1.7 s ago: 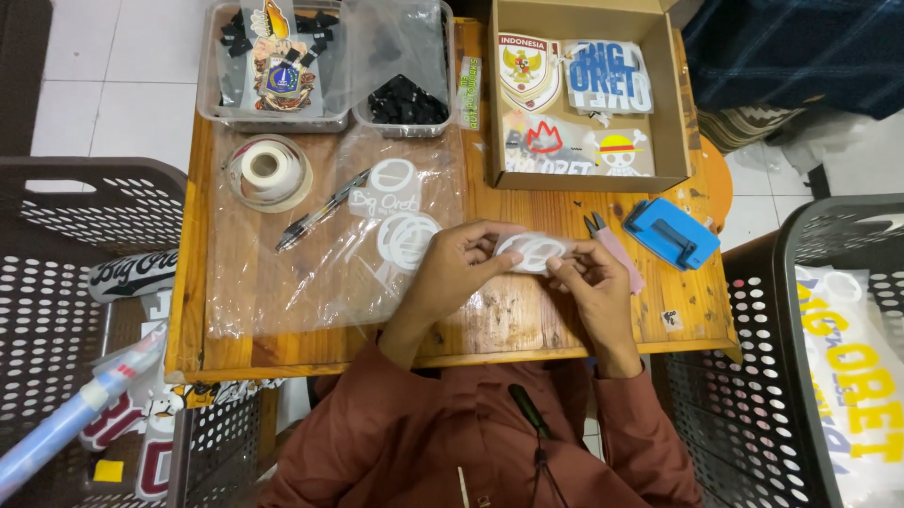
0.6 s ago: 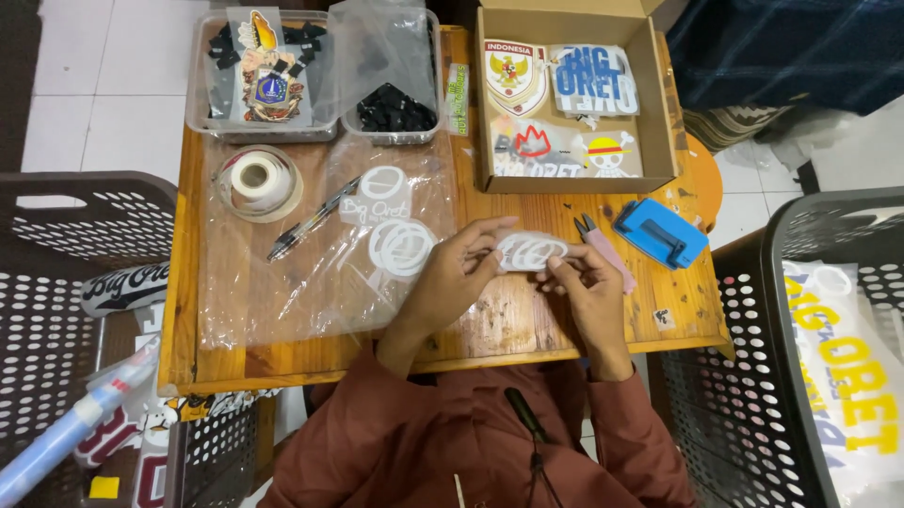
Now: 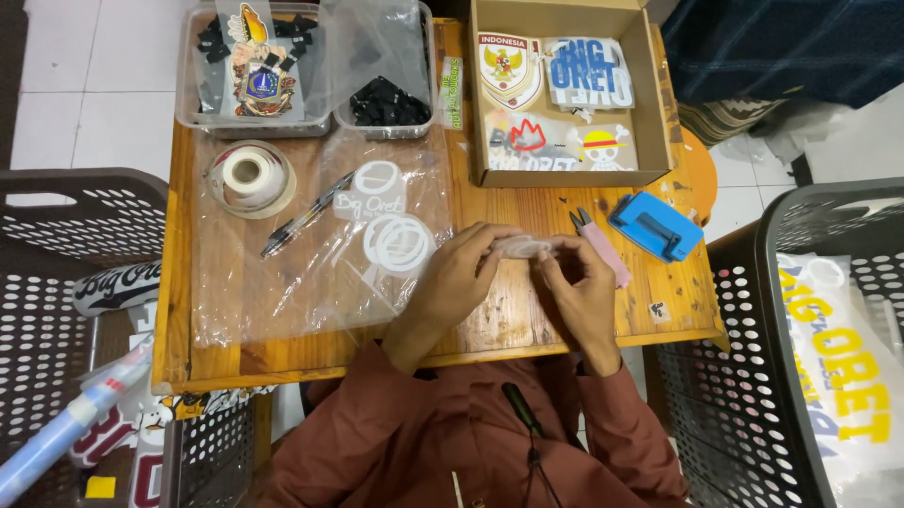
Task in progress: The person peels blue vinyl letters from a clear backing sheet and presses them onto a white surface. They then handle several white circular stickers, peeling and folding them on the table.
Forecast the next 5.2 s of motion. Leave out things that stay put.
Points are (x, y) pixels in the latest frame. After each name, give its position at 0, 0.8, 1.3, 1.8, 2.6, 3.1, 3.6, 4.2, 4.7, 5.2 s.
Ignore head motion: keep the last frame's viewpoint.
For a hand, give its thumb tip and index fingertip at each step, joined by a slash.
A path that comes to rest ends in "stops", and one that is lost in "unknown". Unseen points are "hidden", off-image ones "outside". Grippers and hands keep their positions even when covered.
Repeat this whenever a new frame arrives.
stack of small square white logo stickers: (521, 247) (519, 249) (521, 246) (522, 248) (530, 256) (527, 270) (523, 274) (517, 265) (521, 257) (521, 245)
left hand: (500, 251)/(520, 229) (501, 252)/(515, 226) (498, 248)/(513, 225) (502, 250)/(519, 227) (506, 260)/(510, 225) (499, 272)/(506, 235) (494, 276)/(509, 242) (509, 290)/(513, 236) (405, 242)/(388, 206) (402, 266)/(376, 216)
right hand: (539, 253)/(543, 240) (535, 256)/(542, 243) (534, 253)/(543, 241) (531, 253)/(543, 242) (546, 259)/(553, 247) (550, 273)/(553, 260) (542, 278)/(544, 259) (535, 267)/(538, 255) (540, 254)/(547, 251) (534, 247)/(545, 233)

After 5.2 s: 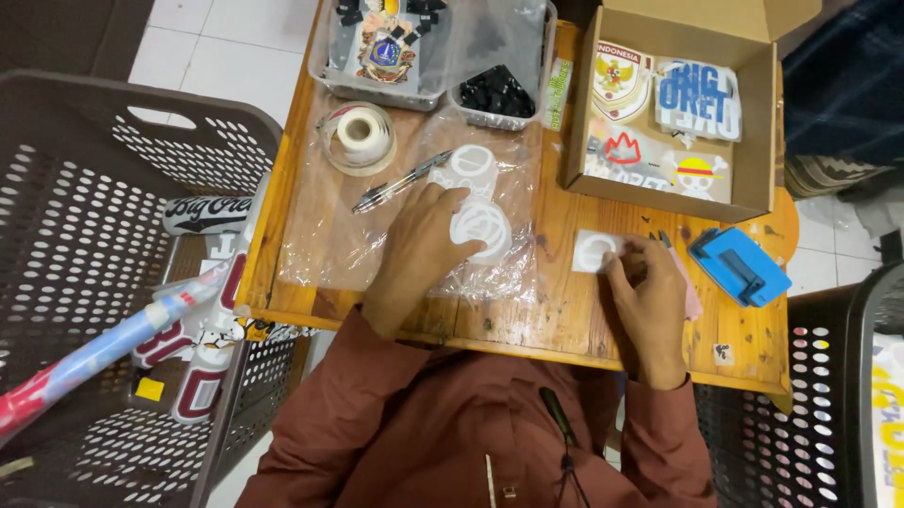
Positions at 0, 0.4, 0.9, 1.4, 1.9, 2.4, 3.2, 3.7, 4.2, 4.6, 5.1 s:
stack of round white logo stickers: (480, 231) (482, 230) (496, 229) (553, 254) (554, 256) (559, 262) (561, 263) (564, 266) (552, 274) (525, 275) (526, 263)
left hand: (479, 246)/(465, 193) (479, 247)/(461, 200) (488, 249)/(487, 200) (546, 264)/(551, 222) (537, 239)/(547, 210) (538, 244)/(551, 225) (541, 249)/(547, 218) (541, 253)/(550, 236) (535, 257)/(548, 240) (507, 271)/(508, 250) (511, 258)/(511, 240)
right hand: (609, 257)/(624, 246) (610, 257)/(629, 231) (624, 260)/(627, 251) (575, 262)/(585, 243) (578, 264)/(583, 249) (581, 264)/(588, 252) (581, 264)/(592, 237) (580, 263)/(591, 236) (565, 272)/(569, 256) (600, 262)/(603, 243) (600, 269)/(598, 225)

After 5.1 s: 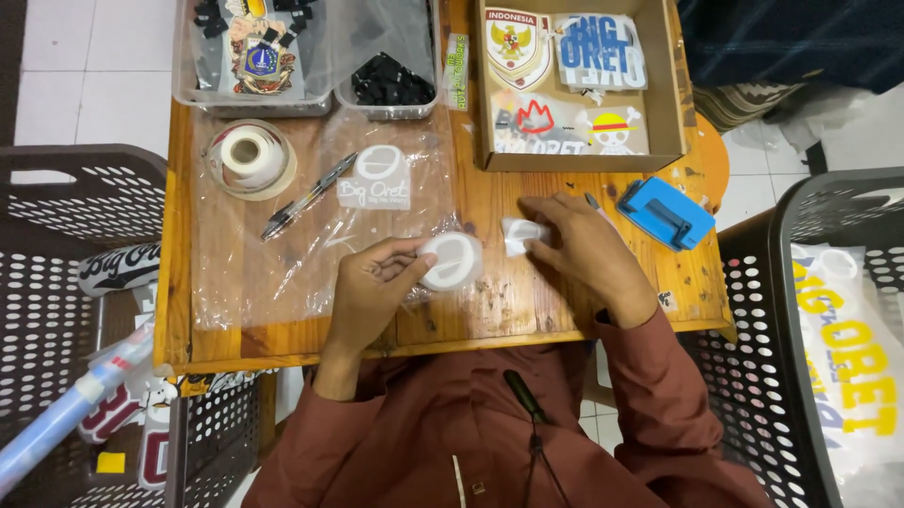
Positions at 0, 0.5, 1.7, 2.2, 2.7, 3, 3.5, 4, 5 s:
stack of small square white logo stickers: (525, 236) (536, 241) (513, 245) (531, 229) (549, 219) (548, 222) (546, 227) (503, 279) (516, 271)
stack of round white logo stickers: (449, 261) (464, 245) (472, 248) (478, 249) hidden hidden hidden (474, 246) (484, 225)
left hand: (433, 260)/(430, 241) (449, 244)/(448, 221) (467, 246)/(473, 226) (503, 241)/(514, 183) (527, 224)/(541, 207) (528, 224)/(537, 213) (524, 228)/(532, 214) (471, 266)/(460, 223) (466, 228)/(474, 192)
right hand: (532, 248)/(522, 203) (535, 259)/(544, 235) (517, 267)/(532, 231) (531, 250)/(551, 215) (550, 238)/(564, 193) (560, 233)/(563, 209) (562, 232)/(565, 221) (516, 277)/(512, 265) (533, 267)/(533, 261)

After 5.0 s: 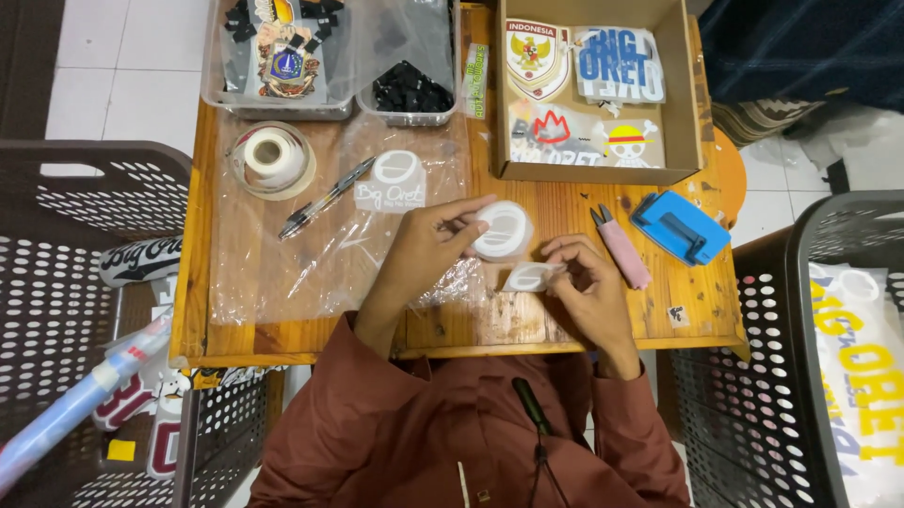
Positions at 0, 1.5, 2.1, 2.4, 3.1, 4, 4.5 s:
stack of small square white logo stickers: (530, 277) (551, 252) stops
stack of round white logo stickers: (500, 230) (531, 195) stops
single round white logo sticker: hidden hidden hidden hidden hidden (611, 219) (584, 254)
left hand: (481, 232)/(491, 196) (502, 203)/(517, 178) (506, 200)/(514, 168) (508, 203)/(513, 168) (504, 191)/(508, 168) (503, 191)/(501, 161) (505, 196)/(510, 170)
right hand: (547, 273)/(547, 268) (546, 207)/(552, 184) (552, 204)/(559, 179) (559, 204)/(561, 173) (563, 201)/(573, 179) (636, 190)/(629, 186) (575, 194)/(565, 197)

